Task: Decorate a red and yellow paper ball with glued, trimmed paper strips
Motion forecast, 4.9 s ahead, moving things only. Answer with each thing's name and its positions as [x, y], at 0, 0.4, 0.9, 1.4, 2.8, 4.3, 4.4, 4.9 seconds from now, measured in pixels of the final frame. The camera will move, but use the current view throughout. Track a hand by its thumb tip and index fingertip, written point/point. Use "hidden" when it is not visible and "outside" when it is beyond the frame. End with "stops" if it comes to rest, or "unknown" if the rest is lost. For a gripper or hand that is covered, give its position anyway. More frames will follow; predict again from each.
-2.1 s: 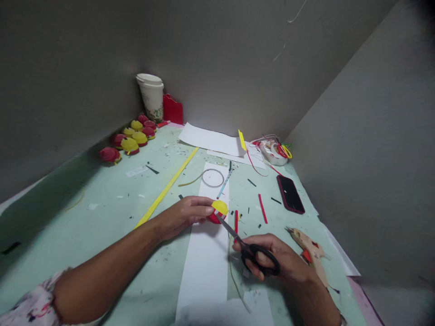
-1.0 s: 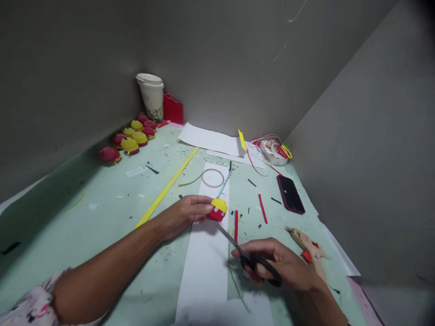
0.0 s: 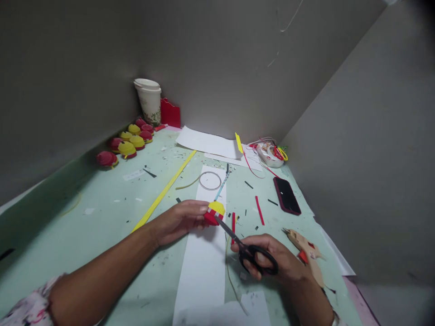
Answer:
black-handled scissors: [243, 246] [243, 246] [248, 254] [243, 241] [240, 240] stops
right hand: [258, 260]/[231, 252] [257, 257]/[230, 254] [249, 276]/[236, 252] [252, 259]/[236, 236] [249, 250]/[234, 232] stops

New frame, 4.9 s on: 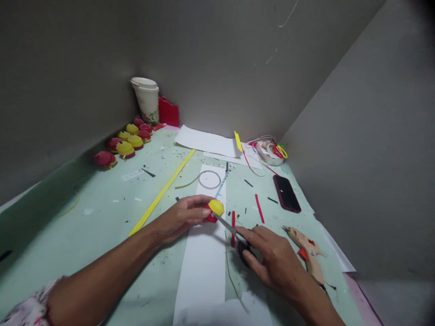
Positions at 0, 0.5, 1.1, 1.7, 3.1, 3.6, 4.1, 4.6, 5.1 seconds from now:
red and yellow paper ball: [214, 210] [213, 208] [214, 209] [214, 210] [210, 200] stops
black-handled scissors: [239, 239] [242, 238] [240, 237] [240, 238] [232, 238] [226, 248] [219, 247] stops
left hand: [213, 212]/[218, 203] [212, 210]/[216, 200] [212, 212]/[218, 201] [212, 212]/[217, 202] [207, 200]/[211, 195] [208, 201]/[213, 196] stops
right hand: [248, 250]/[235, 232] [252, 251]/[237, 232] [251, 250]/[235, 231] [249, 249]/[234, 231] [232, 253]/[228, 235] [229, 262]/[215, 246] [227, 262]/[207, 246] stops

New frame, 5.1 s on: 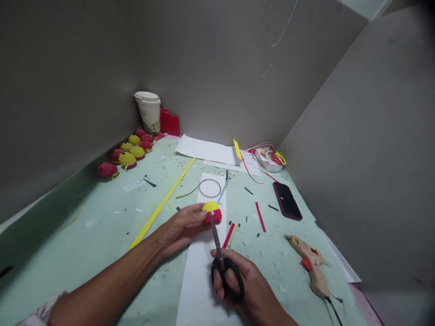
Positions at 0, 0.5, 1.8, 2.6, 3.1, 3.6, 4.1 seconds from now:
red and yellow paper ball: [212, 213] [211, 212] [203, 210] [193, 221] [190, 219] [185, 222] [185, 222]
black-handled scissors: [220, 255] [221, 263] [258, 236] [253, 231] [291, 173] [289, 126] [279, 125]
short red paper strip with white backing: [228, 235] [228, 235] [228, 235] [228, 235] [259, 221] [256, 197] [249, 193]
left hand: [211, 215]/[216, 207] [211, 214]/[215, 206] [207, 218]/[207, 199] [195, 227]/[198, 203] [207, 208]/[205, 213] [247, 74]/[241, 97] [273, 160]/[271, 167]
right hand: [227, 273]/[208, 256] [215, 286]/[209, 263] [261, 253]/[256, 235] [259, 248]/[252, 228] [292, 183]/[286, 173] [289, 130]/[283, 136] [287, 117]/[279, 128]

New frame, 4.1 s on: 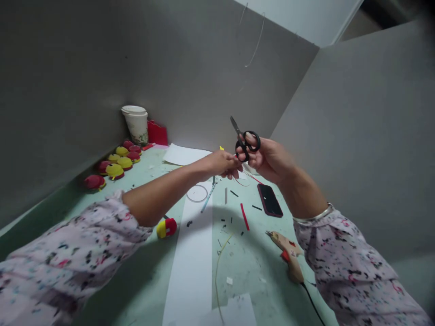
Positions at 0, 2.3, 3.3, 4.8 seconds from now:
red and yellow paper ball: [167, 228] [167, 228] [167, 228] [200, 224]
black-handled scissors: [241, 139] [286, 179] [241, 200] [218, 227]
short red paper strip with white backing: [226, 196] [215, 200] stops
right hand: [244, 133]/[244, 141] [299, 177]/[281, 177] [238, 205]/[238, 197] [212, 232]/[209, 215]

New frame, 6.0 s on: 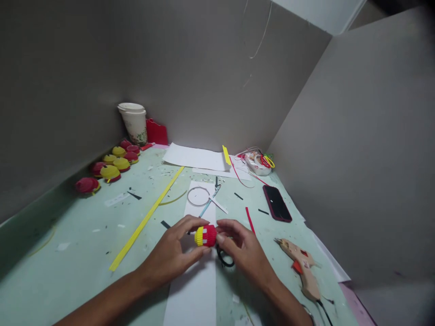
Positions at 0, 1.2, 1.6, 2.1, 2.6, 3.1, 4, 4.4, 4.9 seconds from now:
red and yellow paper ball: [206, 236] [208, 239] [208, 241] [209, 245] [208, 242] [211, 237] [206, 220] [201, 217] [198, 213]
black-handled scissors: [223, 254] [223, 254] [223, 254] [223, 254] [223, 254] [223, 254] [224, 245] [222, 242] [242, 234]
left hand: [207, 247]/[211, 227] [207, 250]/[214, 230] [207, 252]/[215, 233] [208, 256]/[216, 237] [208, 253]/[214, 234] [206, 244]/[210, 224] [202, 218]/[208, 219] [197, 217]/[204, 216] [193, 213]/[201, 214]
right hand: [216, 237]/[215, 225] [219, 250]/[219, 235] [219, 253]/[217, 239] [220, 257]/[218, 244] [220, 257]/[218, 236] [219, 248]/[218, 229] [230, 251]/[226, 245] [231, 254]/[226, 253] [244, 244]/[240, 231]

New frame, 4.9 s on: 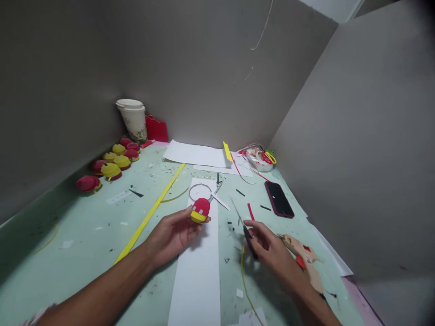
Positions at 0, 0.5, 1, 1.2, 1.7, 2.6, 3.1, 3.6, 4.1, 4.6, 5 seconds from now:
black-handled scissors: [245, 230] [227, 245] [227, 245] [228, 244] [232, 244] [234, 239] [233, 240] [248, 227] [232, 241] [240, 233] [232, 244]
right hand: [247, 240]/[242, 227] [235, 258]/[218, 248] [236, 258]/[218, 249] [237, 253]/[221, 244] [233, 258]/[227, 237] [241, 253]/[233, 231] [240, 255]/[231, 233] [252, 238]/[249, 219] [240, 255]/[231, 233] [246, 249]/[238, 228] [240, 258]/[231, 235]

